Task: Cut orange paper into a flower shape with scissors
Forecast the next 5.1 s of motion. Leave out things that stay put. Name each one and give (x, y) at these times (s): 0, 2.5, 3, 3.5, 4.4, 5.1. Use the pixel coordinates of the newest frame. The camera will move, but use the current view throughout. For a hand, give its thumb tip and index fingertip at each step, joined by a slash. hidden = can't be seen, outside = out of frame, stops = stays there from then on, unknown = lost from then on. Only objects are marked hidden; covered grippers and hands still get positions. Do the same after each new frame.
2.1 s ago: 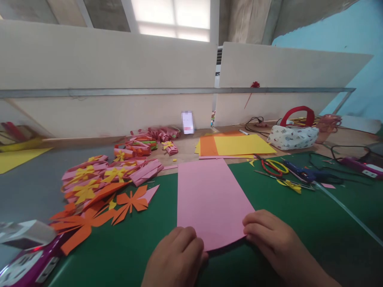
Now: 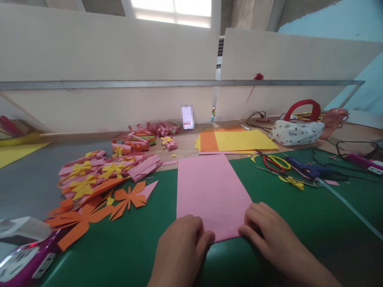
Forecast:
right hand: (241, 225)/(250, 235) (270, 239)/(253, 232) (265, 239)/(248, 227) (255, 229)/(245, 228) (244, 217)/(249, 222) (242, 231)/(231, 226)

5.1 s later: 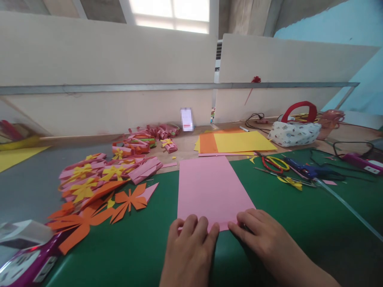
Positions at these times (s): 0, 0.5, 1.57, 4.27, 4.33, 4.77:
pink paper sheet: (210, 192) (211, 194) (210, 194) (205, 201) stops
left hand: (204, 238)/(216, 227) (182, 248)/(193, 231) unknown
right hand: (242, 231)/(231, 227) (270, 230)/(249, 221) (246, 241)/(230, 224) (258, 235)/(251, 236) (260, 238)/(252, 238) (259, 237)/(258, 247)

